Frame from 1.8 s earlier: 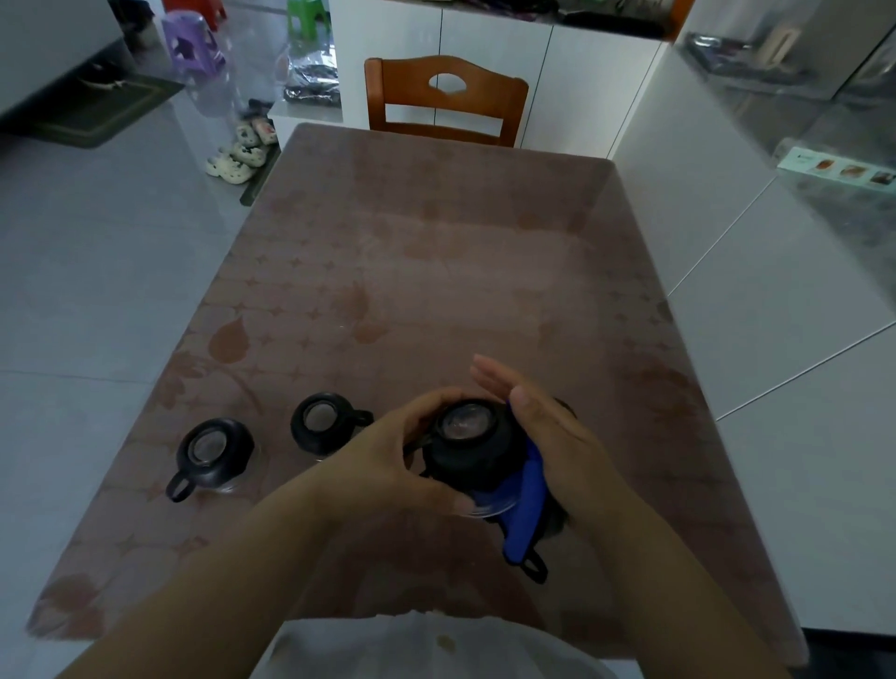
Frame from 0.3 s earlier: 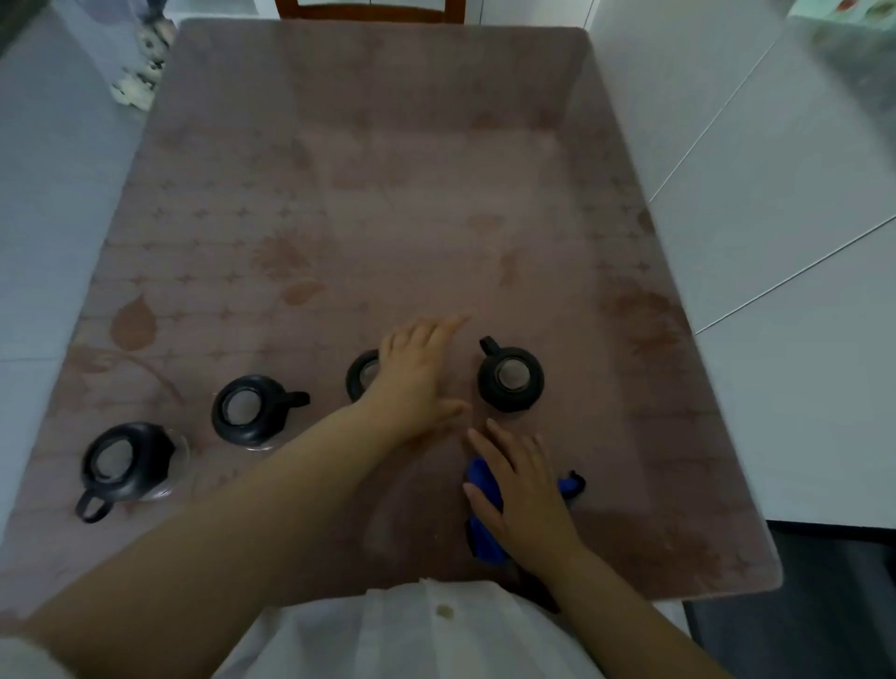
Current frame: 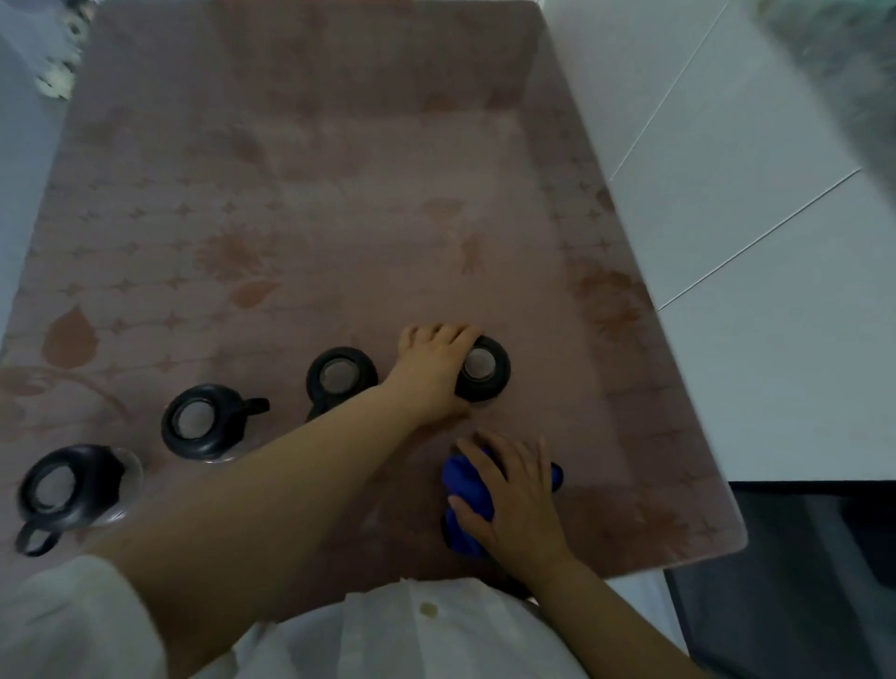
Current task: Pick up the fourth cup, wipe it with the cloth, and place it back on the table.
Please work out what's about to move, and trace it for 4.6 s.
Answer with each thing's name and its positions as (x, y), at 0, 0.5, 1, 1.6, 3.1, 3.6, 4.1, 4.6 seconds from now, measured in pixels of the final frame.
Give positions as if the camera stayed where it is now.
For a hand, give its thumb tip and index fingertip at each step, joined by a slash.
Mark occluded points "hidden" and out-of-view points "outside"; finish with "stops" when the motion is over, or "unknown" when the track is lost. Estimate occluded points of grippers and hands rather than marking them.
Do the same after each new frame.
glass cup with black holder: (480, 368) (433, 362) (359, 413) (307, 440) (330, 475) (302, 465) (319, 459) (353, 416)
blue cleaning cloth: (472, 500) (471, 494) (464, 488) (357, 505) (412, 502) (373, 515) (388, 505) (409, 477)
left hand: (482, 404)/(483, 322) (442, 395)/(418, 322) (363, 480)/(365, 351) (332, 506)/(327, 370) (351, 550)/(343, 368) (352, 533)/(331, 352) (318, 544)/(327, 345) (325, 498)/(349, 376)
right hand: (454, 484)/(459, 440) (444, 506)/(469, 437) (450, 458)/(452, 428) (350, 474)/(344, 387) (409, 409)/(380, 385) (325, 468)/(286, 418) (378, 410)/(324, 389) (428, 389)/(390, 353)

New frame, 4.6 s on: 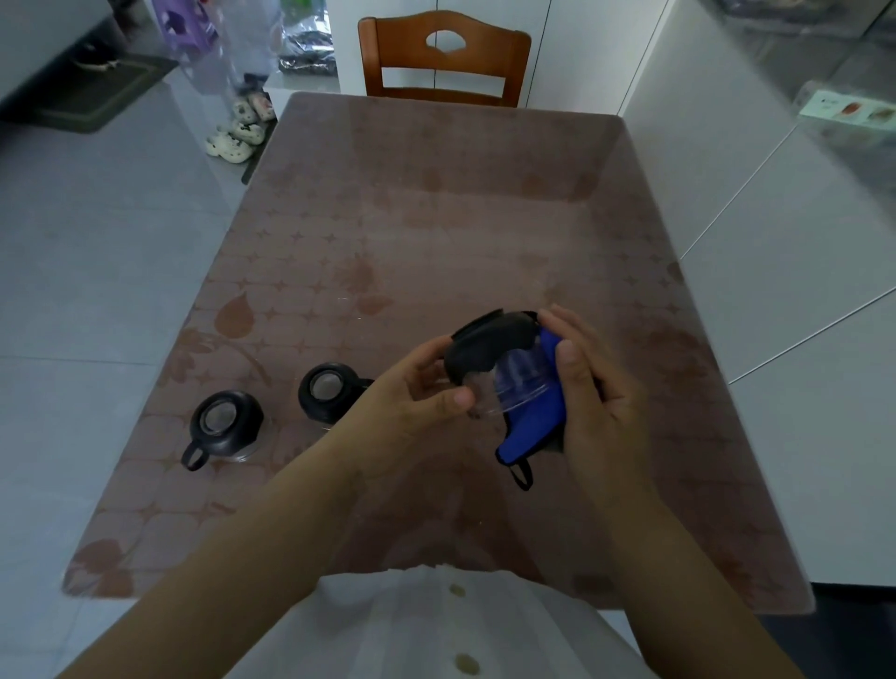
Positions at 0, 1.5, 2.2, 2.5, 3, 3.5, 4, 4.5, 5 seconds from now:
glass cup with black holder: (498, 360) (474, 375) (461, 355) (472, 350) (471, 359) (509, 353) (479, 354) (451, 367) (472, 393)
blue cleaning cloth: (535, 409) (533, 405) (507, 392) (519, 396) (515, 392) (534, 409) (510, 408) (502, 411) (522, 441)
left hand: (483, 402)/(479, 350) (480, 396)/(483, 348) (503, 397)/(476, 329) (475, 380)/(467, 322) (486, 395)/(473, 334) (492, 361)/(505, 316) (485, 385)/(474, 334) (490, 410)/(478, 324) (474, 453)/(494, 339)
right hand: (559, 345)/(534, 317) (541, 334)/(514, 299) (492, 362)/(507, 292) (527, 346)/(521, 296) (502, 317)/(477, 294) (564, 333)/(505, 336) (535, 337)/(510, 306) (479, 353)/(453, 317) (525, 349)/(485, 328)

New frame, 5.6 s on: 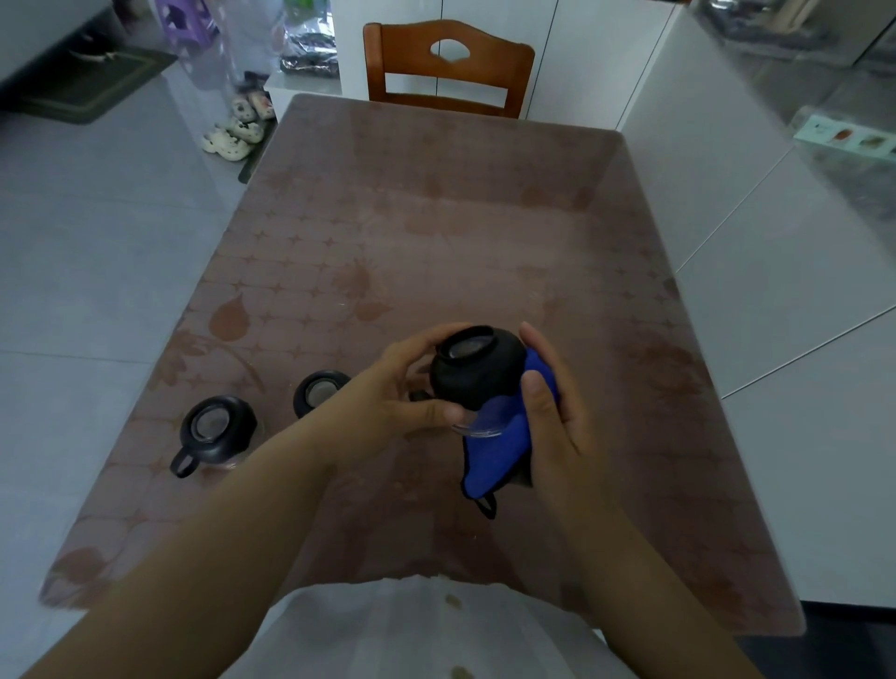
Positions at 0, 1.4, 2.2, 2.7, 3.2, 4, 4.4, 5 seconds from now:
glass cup with black holder: (477, 375) (468, 404) (473, 390) (452, 356) (484, 368) (487, 371) (472, 400) (470, 371)
blue cleaning cloth: (501, 441) (518, 455) (529, 432) (520, 434) (505, 441) (519, 443) (524, 441) (526, 431)
left hand: (468, 415)/(479, 333) (481, 458)/(457, 299) (471, 426)/(452, 301) (486, 376)/(454, 331) (493, 417)/(478, 330) (507, 428)/(493, 332) (495, 455)/(502, 347) (499, 419)/(483, 337)
right hand: (518, 373)/(512, 324) (512, 361)/(483, 309) (529, 349)/(521, 303) (523, 377)/(533, 297) (537, 341)/(501, 311) (559, 330)/(545, 296) (498, 373)/(481, 288) (529, 361)/(536, 290)

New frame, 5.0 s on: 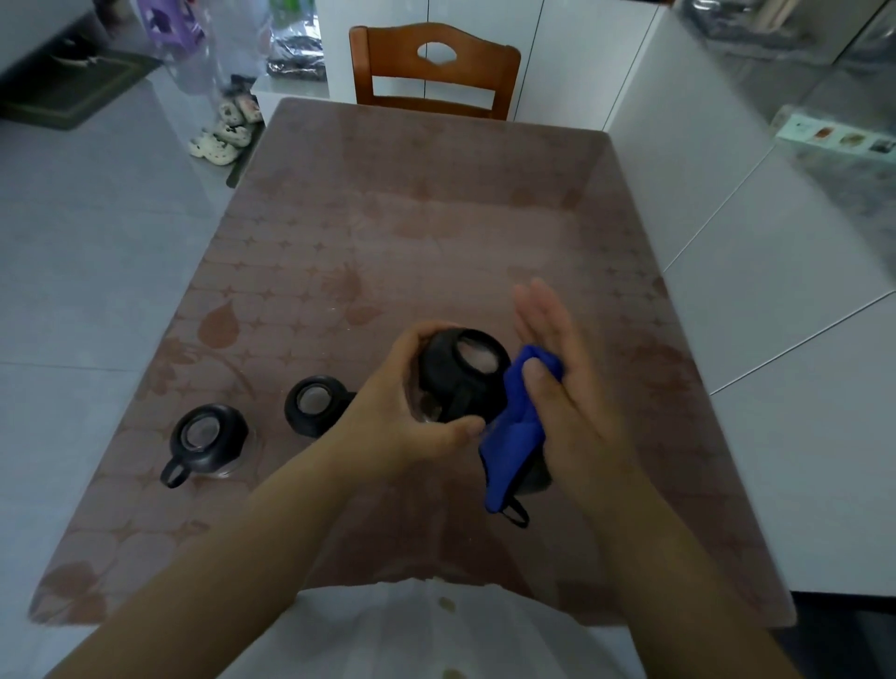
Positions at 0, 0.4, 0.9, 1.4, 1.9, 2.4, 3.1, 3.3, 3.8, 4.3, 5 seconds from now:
glass cup with black holder: (459, 375) (488, 372) (479, 376) (482, 371) (450, 381) (457, 391) (451, 370) (445, 379) (468, 394) (461, 416) (460, 396)
blue cleaning cloth: (515, 434) (512, 444) (489, 455) (495, 450) (472, 452) (491, 461) (475, 450) (484, 444) (502, 466) (505, 488) (487, 469)
left hand: (489, 422)/(472, 340) (490, 403)/(487, 341) (469, 387)/(487, 352) (471, 356)/(464, 357) (476, 420)/(467, 352) (473, 432)/(462, 353) (477, 370)/(460, 350) (479, 393)/(446, 354) (490, 439)/(475, 361) (482, 460)/(473, 370) (495, 416)/(470, 364)
right hand: (517, 364)/(522, 294) (555, 340)/(532, 305) (533, 341)/(502, 304) (540, 352)/(525, 313) (498, 361)/(499, 302) (522, 355)/(504, 313) (502, 365)/(504, 307) (517, 353)/(525, 295) (518, 349)/(514, 299) (492, 345)/(461, 300) (503, 361)/(506, 300)

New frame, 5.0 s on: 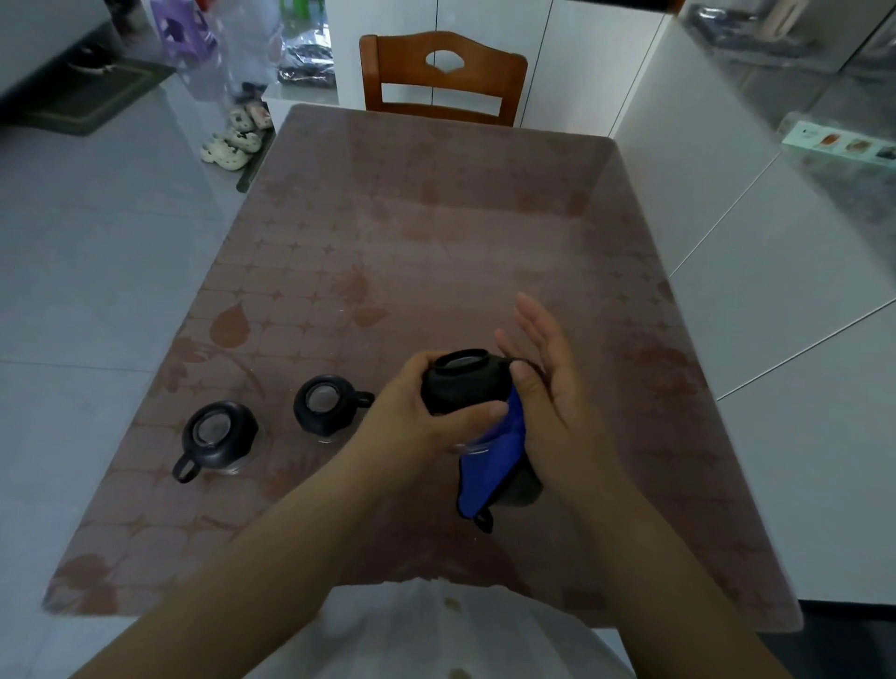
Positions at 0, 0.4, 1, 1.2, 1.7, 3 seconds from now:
glass cup with black holder: (468, 392) (450, 382) (494, 435) (490, 432) (499, 458) (518, 403)
blue cleaning cloth: (494, 463) (529, 457) (520, 517) (555, 456) (555, 488) (601, 515)
left hand: (502, 411)/(478, 362) (483, 401)/(456, 348) (493, 485)/(487, 365) (487, 480)/(479, 360) (483, 514)/(484, 358) (534, 427)/(504, 376)
right hand: (510, 358)/(514, 298) (557, 357)/(575, 288) (511, 364)/(490, 328) (543, 354)/(528, 304) (516, 350)/(485, 325) (622, 423)/(602, 437)

